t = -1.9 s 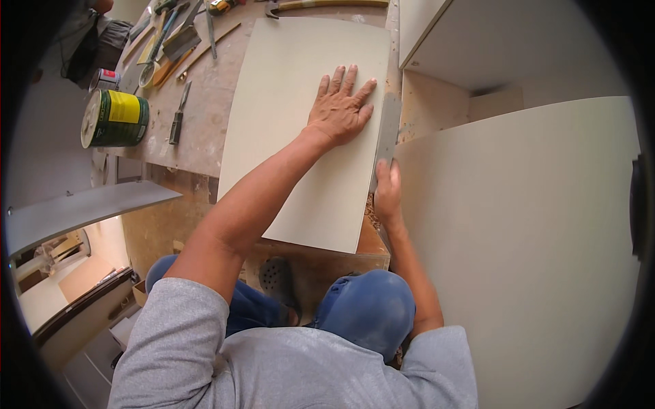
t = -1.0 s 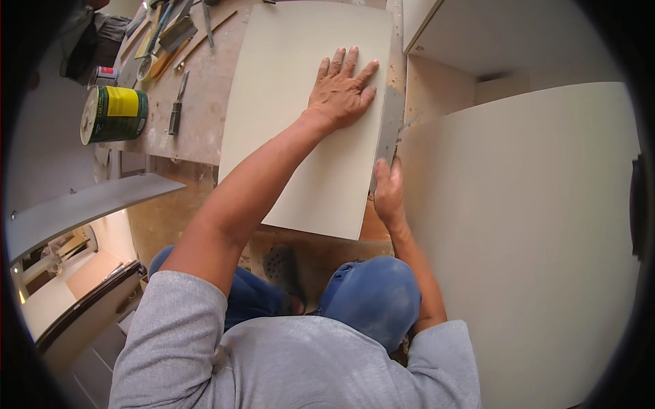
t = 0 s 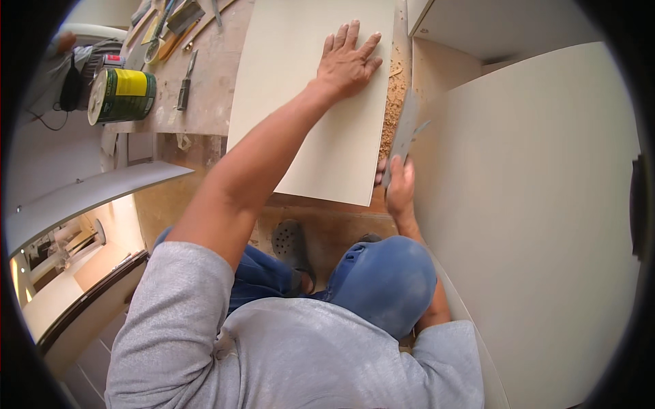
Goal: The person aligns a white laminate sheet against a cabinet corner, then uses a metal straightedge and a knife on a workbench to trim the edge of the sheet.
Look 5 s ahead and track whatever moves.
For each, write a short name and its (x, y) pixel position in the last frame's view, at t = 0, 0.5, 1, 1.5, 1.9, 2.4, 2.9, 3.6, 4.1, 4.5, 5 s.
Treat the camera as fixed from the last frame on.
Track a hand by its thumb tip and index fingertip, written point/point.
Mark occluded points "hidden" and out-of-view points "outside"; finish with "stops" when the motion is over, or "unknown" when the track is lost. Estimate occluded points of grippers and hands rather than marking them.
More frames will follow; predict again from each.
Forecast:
metal hand plane: (402, 138) (398, 122) (402, 103) (387, 180) (389, 179) (401, 155) (388, 180) (418, 98) (411, 12) outside (407, 16)
right hand: (396, 156)/(387, 156) (392, 141)/(388, 138) (398, 123)/(392, 123) (383, 199)/(376, 196) (381, 200)/(375, 195) (393, 176)/(388, 175) (381, 202)/(375, 197) (412, 112)/(405, 113) (411, 20)/(403, 23) outside (409, 25)/(396, 25)

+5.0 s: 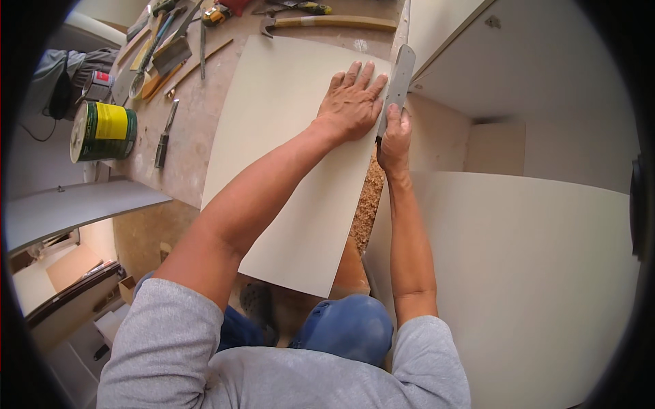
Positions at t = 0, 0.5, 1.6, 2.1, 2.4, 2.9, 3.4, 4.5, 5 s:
metal hand plane: (396, 90) (385, 149) (368, 206) (349, 252) (341, 269) (403, 253) (227, 103) hidden hidden
left hand: (379, 96)/(381, 71) (382, 93)/(384, 67) (358, 159)/(363, 130) (357, 159)/(359, 129) unknown
right hand: (396, 102)/(383, 99) (379, 171)/(369, 168) (359, 227)/(354, 216) (340, 276)/(337, 267) (331, 290)/(330, 281) (394, 264)/(390, 257) (228, 129)/(247, 121) (438, 208)/(432, 205) unknown

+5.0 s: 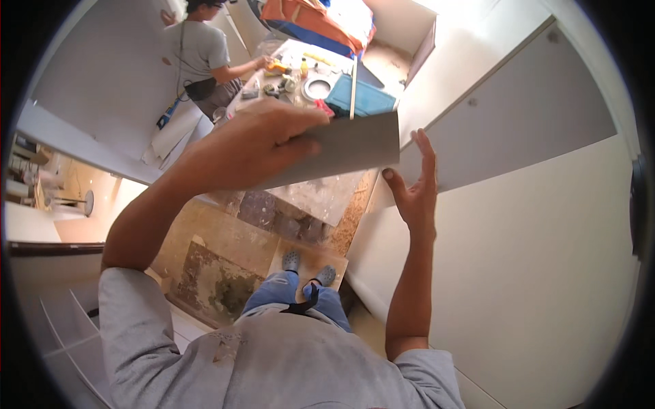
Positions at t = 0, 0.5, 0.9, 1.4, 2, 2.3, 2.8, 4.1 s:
white laminate sheet: (333, 148) (358, 132) (386, 116) (377, 124) (397, 133) (423, 175) (609, 210) hidden
left hand: (312, 145)/(311, 131) (301, 118)/(259, 29) (395, 168)/(378, 133) (313, 79)/(324, 86) (335, 57)/(347, 72) (399, 109)/(385, 114) outside unknown
right hand: (382, 167)/(419, 131) (433, 174)/(423, 185) (358, 186)/(368, 174) (449, 172)/(467, 158) (538, 218)/(572, 215) (539, 224)/(562, 197) outside unknown

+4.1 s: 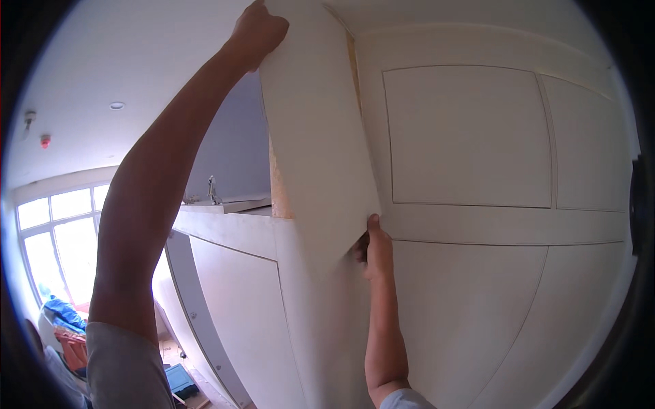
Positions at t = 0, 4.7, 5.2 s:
white laminate sheet: (319, 133) (288, 140) (286, 139)
right hand: (370, 217)/(357, 222) (371, 216)/(362, 196) (371, 207)/(363, 190)

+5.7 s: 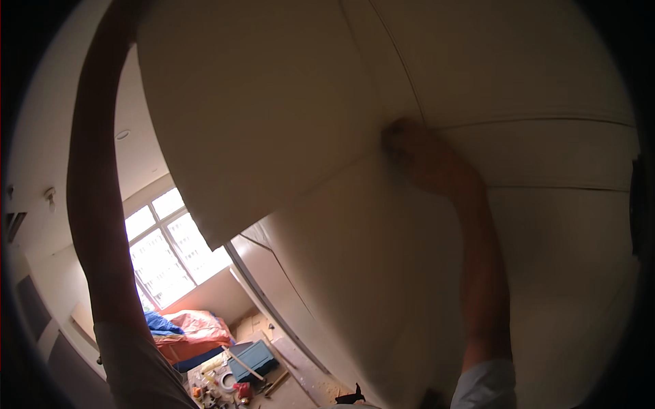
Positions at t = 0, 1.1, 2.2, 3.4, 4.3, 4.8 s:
white laminate sheet: (256, 92) (255, 55) (258, 61) (271, 54) (266, 44) (256, 82)
right hand: (405, 147)/(389, 133) (361, 102)/(365, 88) (365, 113)/(360, 87) (374, 104)/(367, 83) (376, 108)/(364, 85) (383, 108)/(365, 93)

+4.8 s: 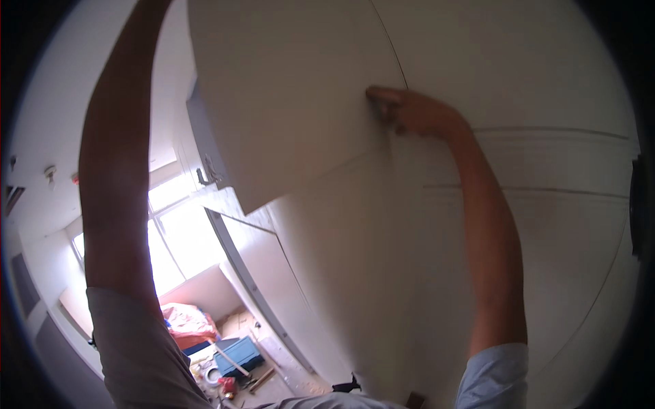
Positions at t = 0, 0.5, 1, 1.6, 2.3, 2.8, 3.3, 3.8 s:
white laminate sheet: (281, 77) (276, 92) (282, 112) (283, 113) (283, 110) (286, 102) (274, 93) (278, 92)
left hand: outside outside (217, 99)/(203, 51) (246, 132)/(210, 78) (255, 174)/(251, 163) (248, 173)/(250, 162) (251, 175)/(246, 161) (252, 175)/(252, 163)
right hand: (390, 112)/(374, 98) (388, 125)/(377, 102) (368, 139)/(368, 92) (373, 141)/(376, 94) (376, 142)/(383, 97) (382, 140)/(378, 102) (383, 137)/(385, 103) (390, 136)/(381, 99)

